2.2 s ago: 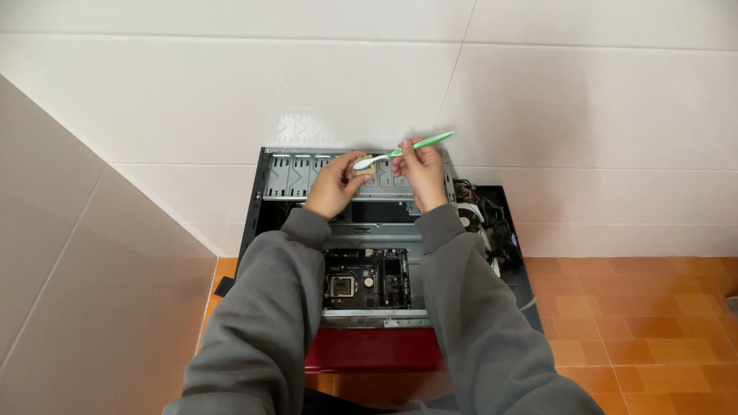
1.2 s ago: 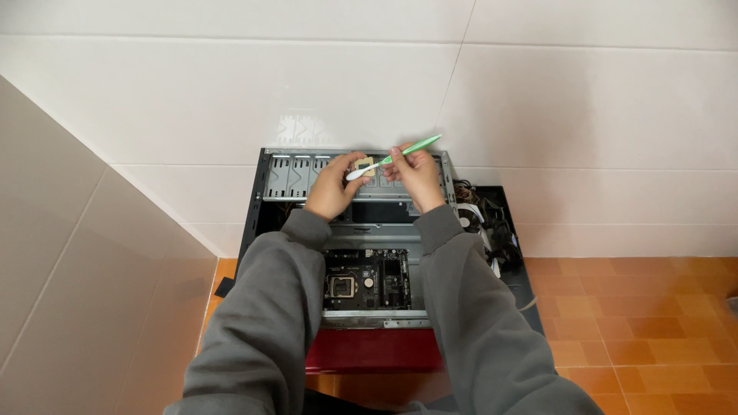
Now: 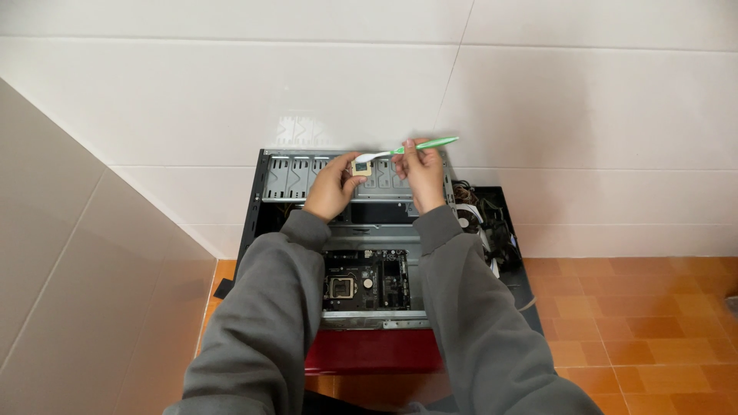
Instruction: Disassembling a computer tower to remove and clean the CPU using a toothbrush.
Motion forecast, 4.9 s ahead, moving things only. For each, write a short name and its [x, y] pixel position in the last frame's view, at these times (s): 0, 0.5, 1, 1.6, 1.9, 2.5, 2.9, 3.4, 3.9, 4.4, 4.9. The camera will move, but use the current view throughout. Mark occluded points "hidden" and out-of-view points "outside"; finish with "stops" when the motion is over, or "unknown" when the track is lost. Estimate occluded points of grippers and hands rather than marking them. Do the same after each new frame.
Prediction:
green and white toothbrush: [404, 150] [396, 155] [406, 150] [398, 154] [391, 158] [407, 147] [407, 147] [396, 154] [407, 149] [398, 153] [409, 151]

